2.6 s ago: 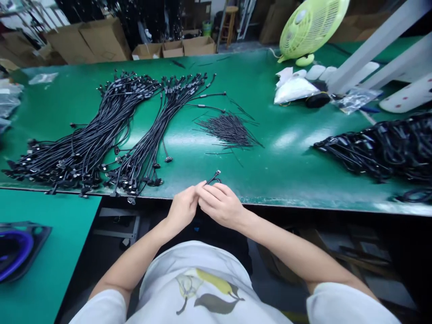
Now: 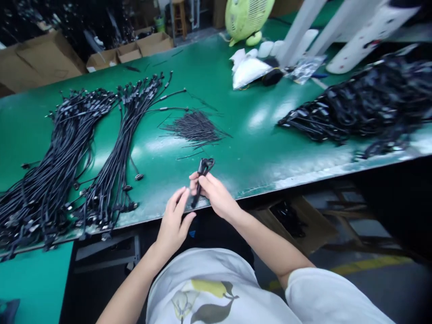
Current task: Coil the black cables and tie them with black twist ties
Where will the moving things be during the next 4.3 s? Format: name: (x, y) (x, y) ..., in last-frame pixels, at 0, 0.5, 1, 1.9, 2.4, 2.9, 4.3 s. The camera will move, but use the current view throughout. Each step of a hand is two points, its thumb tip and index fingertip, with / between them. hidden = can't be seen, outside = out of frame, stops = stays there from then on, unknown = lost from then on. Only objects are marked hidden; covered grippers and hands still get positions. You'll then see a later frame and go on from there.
black cable: hidden hidden hidden (104, 151) (139, 187) (121, 194) (154, 215)
left hand: (191, 212)/(188, 190) (148, 212)/(153, 200) (104, 178)/(103, 175) (54, 241)/(63, 244) (117, 219)/(130, 210) (61, 232)/(80, 212) (138, 218)/(150, 226)

